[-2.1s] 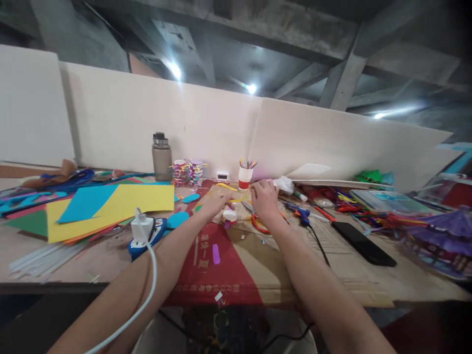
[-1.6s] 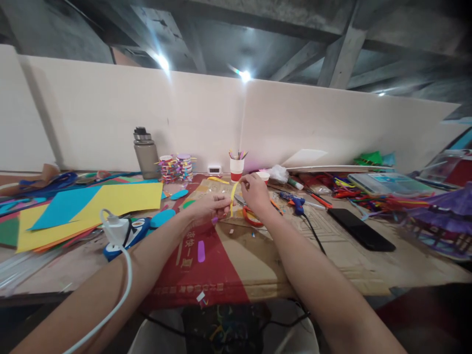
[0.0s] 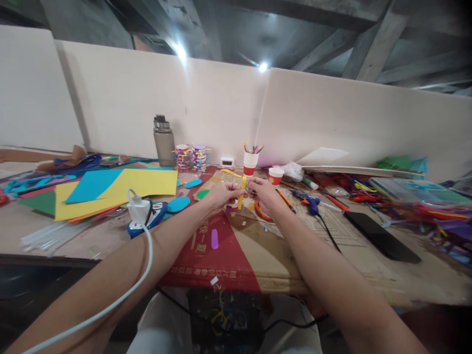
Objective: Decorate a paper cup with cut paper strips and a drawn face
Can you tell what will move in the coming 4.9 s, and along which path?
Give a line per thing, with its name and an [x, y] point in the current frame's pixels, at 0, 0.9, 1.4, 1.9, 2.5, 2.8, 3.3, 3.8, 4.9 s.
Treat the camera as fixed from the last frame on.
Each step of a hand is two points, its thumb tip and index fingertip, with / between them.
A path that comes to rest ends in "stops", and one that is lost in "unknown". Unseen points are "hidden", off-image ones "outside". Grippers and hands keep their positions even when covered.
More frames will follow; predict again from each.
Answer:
yellow paper strip: [242, 192] [243, 190] [244, 190] [245, 189] [246, 188] [247, 187] [248, 186] [249, 185] [252, 186]
left hand: [250, 192]/[239, 194] [251, 193]/[244, 198] [251, 194]/[246, 197] [252, 193]/[246, 196] [251, 189]/[246, 198] [251, 191]/[245, 199] [251, 192]/[245, 199] [253, 193]/[246, 199] [253, 198]/[247, 203]
right hand: [244, 182]/[245, 185] [242, 182]/[247, 185] [245, 178]/[248, 184] [247, 176]/[250, 183] [244, 180]/[248, 186] [245, 178]/[249, 184] [248, 176]/[250, 184] [249, 174]/[252, 185] [257, 173]/[260, 176]

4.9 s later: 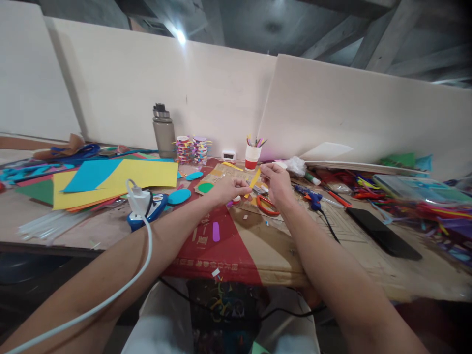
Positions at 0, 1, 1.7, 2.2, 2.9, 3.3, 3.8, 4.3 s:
yellow paper strip: [254, 179] [247, 186] [234, 174] [222, 173] [219, 168] [221, 166] [225, 167] [225, 166]
red and yellow handled scissors: [263, 202] [263, 202] [261, 197] [256, 180] stops
left hand: [255, 191]/[248, 196] [257, 181]/[251, 189] [239, 171]/[236, 175] [226, 164]/[225, 165] [223, 163]/[221, 163] [226, 164]/[224, 164] [230, 167]/[227, 169] [233, 164]/[227, 169]
right hand: [260, 166]/[262, 169] [251, 170]/[254, 174] [268, 206]/[265, 197] [248, 189]/[247, 175] [247, 183]/[251, 195] [248, 182]/[252, 195] [250, 178]/[255, 193] [252, 174]/[252, 188]

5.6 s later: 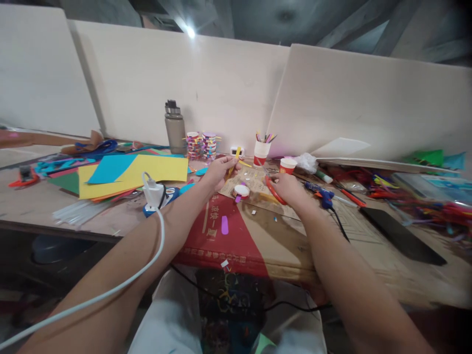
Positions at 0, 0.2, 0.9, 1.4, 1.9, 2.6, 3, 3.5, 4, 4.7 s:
yellow paper strip: [236, 159] [240, 162] [257, 169] [258, 175] [258, 175] [259, 173] [255, 170] [251, 166] [256, 170] [258, 172]
left hand: [242, 159]/[237, 164] [246, 161]/[241, 167] [262, 173]/[255, 181] [265, 179]/[256, 183] [265, 178]/[258, 183] [258, 172]/[251, 174] [258, 165]/[254, 176] [257, 171]/[250, 175] [259, 176]/[253, 181] [257, 180]/[252, 183]
right hand: [263, 180]/[266, 184] [268, 195]/[270, 194] [259, 171]/[260, 174] [264, 169]/[265, 175] [263, 168]/[266, 174] [265, 167]/[268, 173] [258, 175]/[257, 178] [252, 180]/[250, 185] [256, 173]/[258, 177] [257, 172]/[262, 172]

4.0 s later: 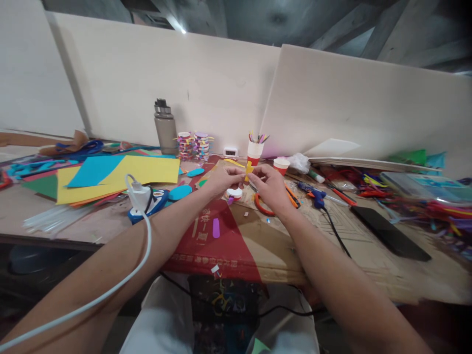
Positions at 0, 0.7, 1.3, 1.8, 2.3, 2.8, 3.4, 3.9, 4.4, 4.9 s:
left hand: [251, 178]/[246, 182] [250, 182]/[244, 185] [250, 182]/[243, 185] [249, 182]/[243, 185] [251, 183]/[245, 185] [257, 181]/[253, 185] [258, 182]/[251, 187] [256, 181]/[253, 185] [257, 183]/[249, 187] [250, 170]/[242, 172]
right hand: [248, 174]/[251, 178] [249, 174]/[254, 174] [250, 174]/[255, 174] [250, 174]/[255, 174] [250, 175]/[257, 172] [253, 174]/[260, 167] [252, 175]/[255, 161] [251, 175]/[249, 165] [251, 172]/[253, 173] [248, 174]/[253, 174]

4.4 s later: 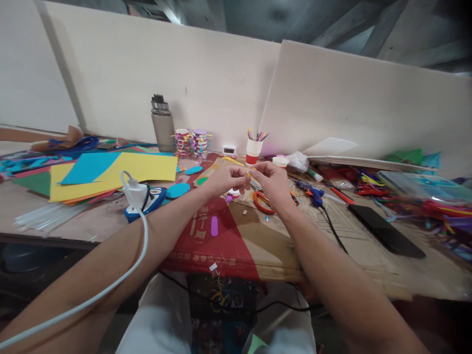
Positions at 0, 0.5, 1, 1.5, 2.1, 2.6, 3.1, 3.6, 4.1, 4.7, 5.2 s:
yellow paper strip: [248, 175] [244, 166] [242, 165] [235, 165] [228, 161] [224, 159] [225, 161] [226, 162] [225, 163] [228, 163] [240, 171]
red and yellow handled scissors: [258, 198] [258, 198] [258, 198] [260, 195] [261, 170] [261, 176] [260, 184] [258, 185] [257, 185] [262, 187] [259, 198]
left hand: [255, 181]/[247, 185] [248, 168]/[241, 170] [247, 163]/[241, 167] [241, 166]/[236, 167] [232, 161]/[229, 162] [226, 162]/[224, 162] [230, 166]/[227, 167] [231, 168]/[226, 169] [231, 168]/[225, 167] [234, 167]/[228, 169] [246, 175]/[244, 177]
right hand: [249, 170]/[252, 171] [247, 172]/[251, 172] [244, 173]/[248, 175] [265, 203]/[263, 194] [251, 181]/[251, 168] unknown

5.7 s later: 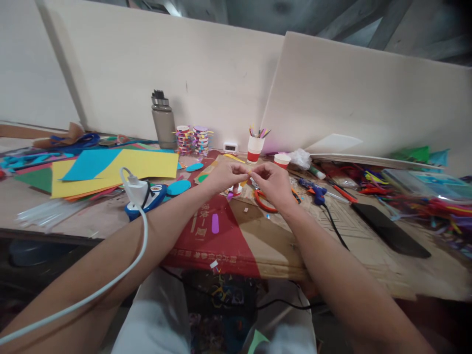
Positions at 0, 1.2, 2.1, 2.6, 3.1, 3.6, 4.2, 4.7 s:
yellow paper strip: [244, 177] [225, 168] [224, 164] [223, 164] [223, 164] [223, 162] [243, 172] [246, 177]
red and yellow handled scissors: [260, 197] [259, 174] [256, 181] [256, 181] [256, 181] [256, 179] [265, 163] [258, 165]
left hand: [253, 177]/[251, 182] [233, 161]/[232, 165] [230, 159]/[231, 159] [231, 159]/[230, 159] [230, 159]/[229, 160] [231, 157]/[229, 159] [245, 176]/[244, 179] [244, 181]/[245, 185]
right hand: [251, 173]/[251, 176] [256, 185]/[249, 171] [248, 186]/[248, 189] [250, 186]/[249, 189] [249, 186]/[248, 189] [251, 185]/[249, 188] [250, 174]/[256, 157] [247, 178]/[250, 160]

